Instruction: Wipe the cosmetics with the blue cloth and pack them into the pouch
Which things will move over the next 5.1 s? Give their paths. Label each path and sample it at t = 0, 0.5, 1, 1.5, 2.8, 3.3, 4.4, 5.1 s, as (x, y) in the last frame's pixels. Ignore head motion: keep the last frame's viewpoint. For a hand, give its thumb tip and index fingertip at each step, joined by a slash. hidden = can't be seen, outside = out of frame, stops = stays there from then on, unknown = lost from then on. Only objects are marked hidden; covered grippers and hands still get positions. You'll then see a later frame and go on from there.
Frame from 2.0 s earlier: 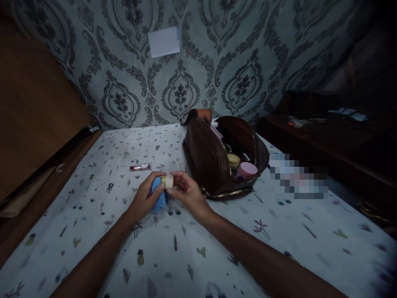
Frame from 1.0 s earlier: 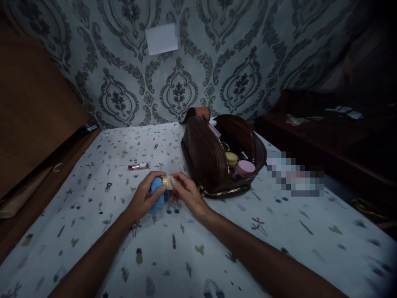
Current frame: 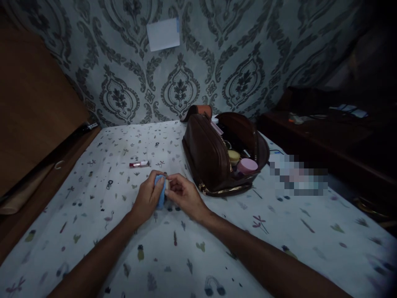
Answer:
blue cloth: (161, 191) (158, 187) (156, 186) (154, 185) (157, 189) (158, 184) (152, 188) (156, 188)
left hand: (163, 177)/(166, 180) (160, 179)/(160, 181) (156, 173)/(159, 170) (156, 173)/(158, 172) (163, 179)/(163, 183) (169, 187)/(164, 172) (149, 168)/(155, 168) (168, 190)/(161, 171)
right hand: (162, 192)/(165, 182) (164, 186)/(168, 187) (169, 178)/(164, 189) (168, 180)/(166, 183) (163, 188)/(167, 188) (167, 177)/(165, 194) (164, 189)/(158, 179) (171, 183)/(170, 182)

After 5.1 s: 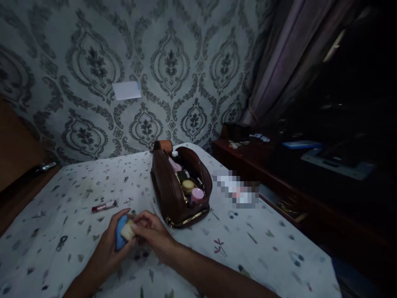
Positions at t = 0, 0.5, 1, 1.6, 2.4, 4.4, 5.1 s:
blue cloth: (120, 233) (122, 227) (121, 233) (120, 240) (119, 230) (129, 243) (128, 215)
small cream jar with yellow lid: (128, 230) (132, 227) (133, 222) (132, 233) (134, 230) (132, 224) (136, 211)
right hand: (131, 226)/(134, 223) (125, 241)/(129, 219) (131, 236)/(130, 217) (123, 246)/(126, 228) (129, 240)/(130, 228) (125, 231)/(130, 216) (133, 221)/(138, 207)

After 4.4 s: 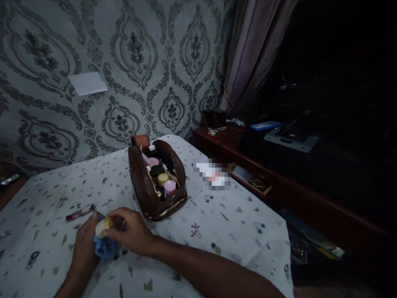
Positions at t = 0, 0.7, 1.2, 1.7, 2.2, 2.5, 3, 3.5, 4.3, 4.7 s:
blue cloth: (104, 246) (101, 219) (104, 219) (102, 226) (101, 238) (97, 234) (107, 251) (110, 255) (115, 254) (116, 254)
small cream jar with yellow lid: (104, 227) (109, 213) (117, 215) (116, 220) (110, 224) (110, 226) (111, 225) (123, 197) (155, 157) (156, 159)
left hand: (99, 213)/(101, 228) (90, 214)/(99, 201) (103, 219)/(110, 205) (108, 219)/(114, 213) (104, 219)/(108, 223) (103, 222)/(108, 222) (106, 219)/(117, 215) (112, 222)/(122, 228) (121, 224)/(127, 232) (121, 227)/(128, 234)
right hand: (95, 236)/(103, 220) (105, 223)/(113, 209) (109, 222)/(116, 211) (111, 227)/(112, 214) (106, 234)/(111, 223) (100, 239)/(108, 223) (109, 236)/(100, 221) (123, 206)/(118, 191) (154, 159)/(156, 159) (155, 161)/(156, 160)

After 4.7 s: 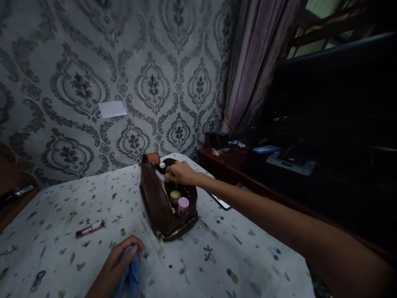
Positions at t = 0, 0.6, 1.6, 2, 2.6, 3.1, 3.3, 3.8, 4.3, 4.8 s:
blue cloth: (130, 276) (132, 272) (132, 272) (132, 274) (133, 274) (133, 273) (133, 273) (133, 273) (134, 272) (107, 233)
left hand: (136, 244)/(140, 254) (139, 244)/(141, 254) (138, 244)/(142, 254) (140, 246)/(143, 255) (140, 246)/(143, 256) (140, 246)/(142, 256) (141, 247)/(143, 257) (141, 246)/(143, 257) (142, 244)/(143, 254) (113, 224)/(115, 225)
right hand: (167, 178)/(168, 177) (166, 177)/(165, 173) (166, 176)/(161, 171) (165, 179)/(161, 178) (165, 176)/(160, 178) (164, 179)/(161, 174) (165, 181)/(163, 175) (165, 180)/(161, 176) (167, 170)/(161, 171) (144, 222)/(140, 223)

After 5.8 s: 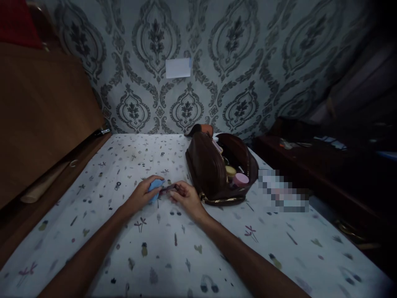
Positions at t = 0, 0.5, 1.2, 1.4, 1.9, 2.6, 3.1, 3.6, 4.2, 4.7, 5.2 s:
blue cloth: (154, 188) (166, 195) (157, 201) (155, 199) (165, 193) (154, 195) (158, 197) (157, 192) (150, 198) (157, 194) (149, 197)
red lip gloss tube: (167, 188) (173, 192) (168, 191) (167, 190) (168, 191) (168, 191) (168, 193) (168, 191) (164, 195) (167, 192) (162, 196)
left hand: (162, 186)/(164, 181) (169, 195)/(174, 192) (159, 199)/(164, 196) (157, 197)/(162, 195) (170, 194)/(171, 191) (155, 195)/(158, 195) (161, 196)/(164, 195) (158, 192)/(163, 189) (151, 196)/(155, 199) (160, 195)/(165, 192) (151, 198)/(156, 201)

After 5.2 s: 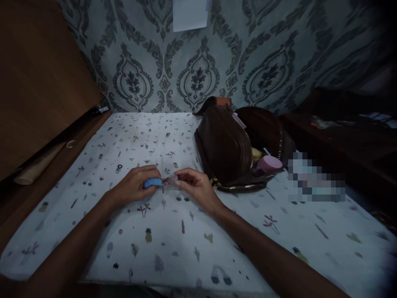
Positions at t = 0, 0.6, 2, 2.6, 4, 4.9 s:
blue cloth: (153, 182) (158, 183) (141, 189) (156, 185) (163, 184) (154, 183)
red lip gloss tube: (168, 180) (171, 181) (164, 188) (169, 182) (175, 177) (175, 173)
left hand: (156, 183)/(161, 186) (164, 184)/(167, 185) (150, 188)/(150, 191) (164, 188)/(166, 185) (172, 185)/(172, 176) (163, 171)/(164, 172)
right hand: (174, 182)/(173, 176) (174, 185)/(173, 173) (173, 189)/(171, 180) (173, 186)/(172, 179) (175, 180)/(182, 176) (181, 172)/(183, 170)

